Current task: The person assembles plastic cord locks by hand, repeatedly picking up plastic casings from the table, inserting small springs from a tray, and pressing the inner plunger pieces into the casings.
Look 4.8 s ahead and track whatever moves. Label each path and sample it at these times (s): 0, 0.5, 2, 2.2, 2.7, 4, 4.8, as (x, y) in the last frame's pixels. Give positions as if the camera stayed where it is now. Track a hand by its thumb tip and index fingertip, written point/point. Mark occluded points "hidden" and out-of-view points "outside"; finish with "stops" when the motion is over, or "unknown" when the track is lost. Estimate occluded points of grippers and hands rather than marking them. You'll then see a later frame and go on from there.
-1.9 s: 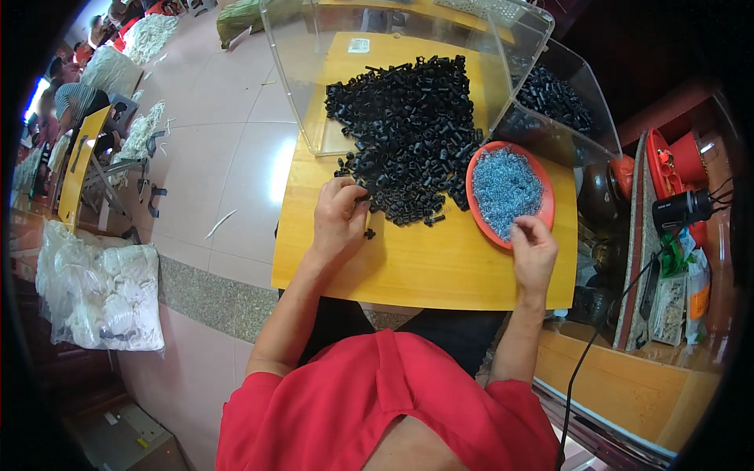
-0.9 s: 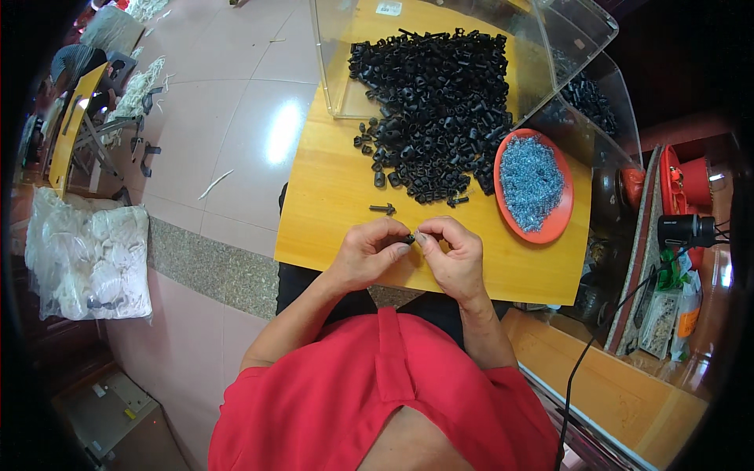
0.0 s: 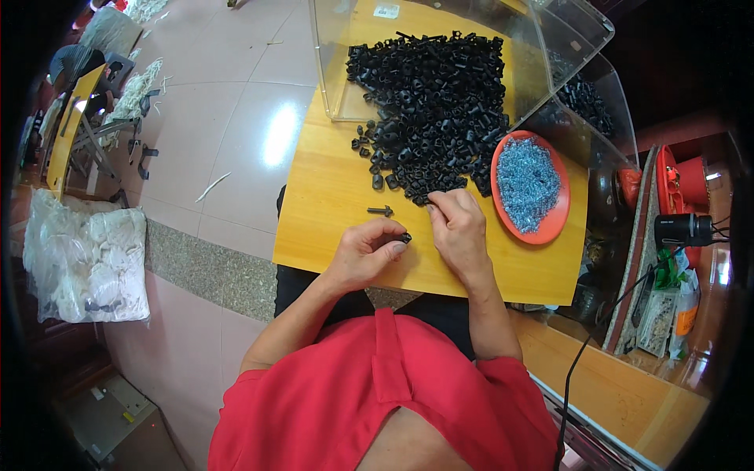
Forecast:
black cord lock plunger: hidden (425, 215) (405, 236) stops
right hand: (437, 208)/(435, 197) (432, 221)/(431, 212) (410, 240)/(410, 234) stops

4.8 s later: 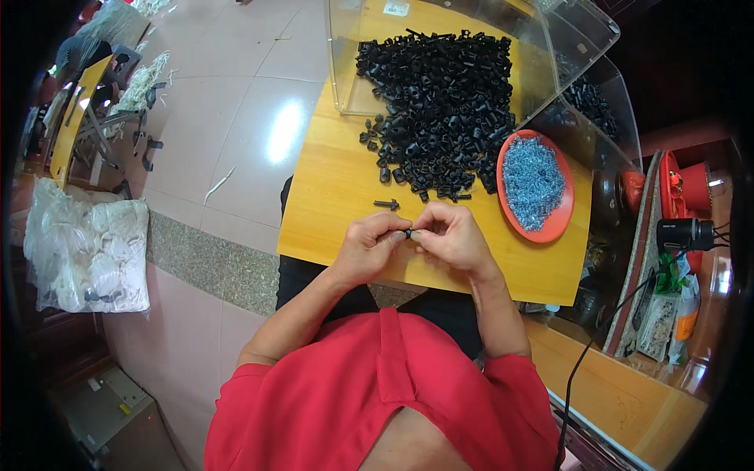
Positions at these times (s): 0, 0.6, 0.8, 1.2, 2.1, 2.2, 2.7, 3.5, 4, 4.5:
black cord lock casing: (406, 233) (406, 227) (442, 219) hidden hidden hidden hidden hidden hidden hidden
black cord lock plunger: (410, 233) (409, 228) (448, 219) hidden hidden hidden hidden hidden hidden hidden
black cord lock casing: (384, 175) (384, 175) (384, 175) (384, 175) (384, 175) (384, 175) (381, 165) (408, 222) (413, 229) (416, 231)
small metal spring: hidden hidden hidden hidden hidden hidden hidden (436, 240) (420, 235) (419, 234)
left hand: (401, 235)/(407, 229) (401, 230)/(407, 217) (396, 231)/(399, 209) (397, 227)/(400, 208) (386, 205)/(388, 190) (380, 183)/(384, 168) (376, 169)/(383, 157) (403, 220)/(410, 206) (403, 228)/(411, 215) (409, 234)/(416, 222)
right hand: (415, 234)/(417, 232) (412, 232)/(413, 231) (460, 220)/(460, 219) (603, 158)/(595, 157) (552, 207)/(552, 198) (552, 206)/(552, 198) (552, 205)/(549, 196) (442, 246)/(444, 240) (424, 238)/(420, 236) (421, 236)/(422, 235)

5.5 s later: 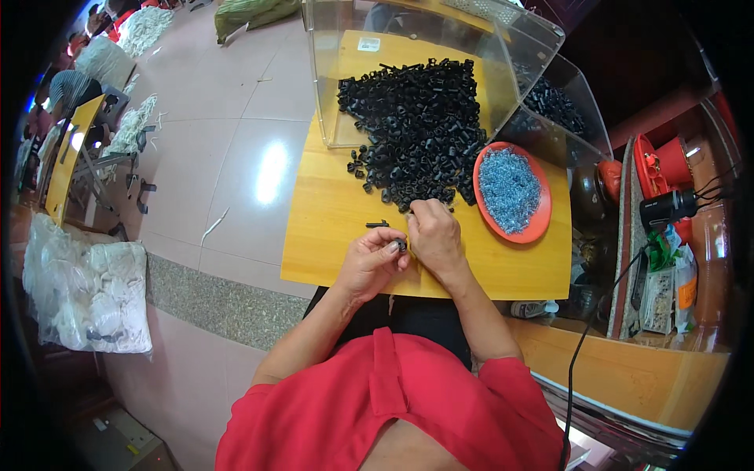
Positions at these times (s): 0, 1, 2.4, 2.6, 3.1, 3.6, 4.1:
left hand: (394, 246)/(400, 236) (390, 238)/(398, 230) (400, 243)/(405, 238) (404, 248)/(407, 240) stops
right hand: (413, 217)/(415, 214) (425, 246)/(420, 238) (419, 244)/(417, 241) (419, 246)/(417, 245) (423, 248)/(420, 243) (413, 254)/(412, 245) (486, 192)/(485, 191)

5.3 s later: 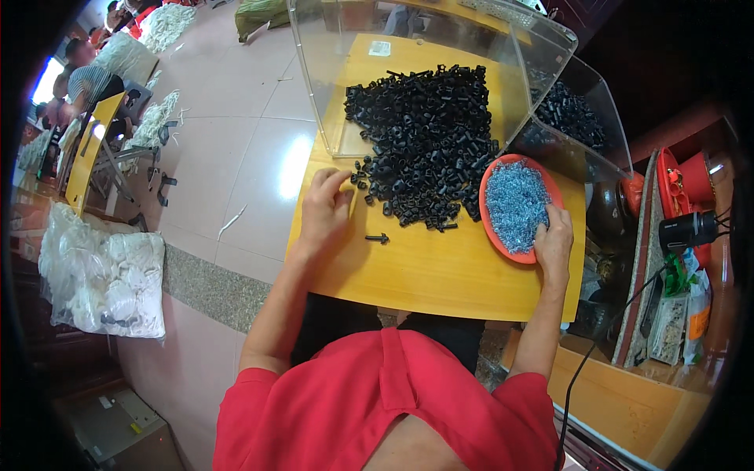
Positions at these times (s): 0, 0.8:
black cord lock casing: (356, 179) (378, 189)
left hand: (348, 194)/(351, 174) (379, 195)/(383, 181)
right hand: (548, 227)/(550, 205) (537, 229)/(535, 216)

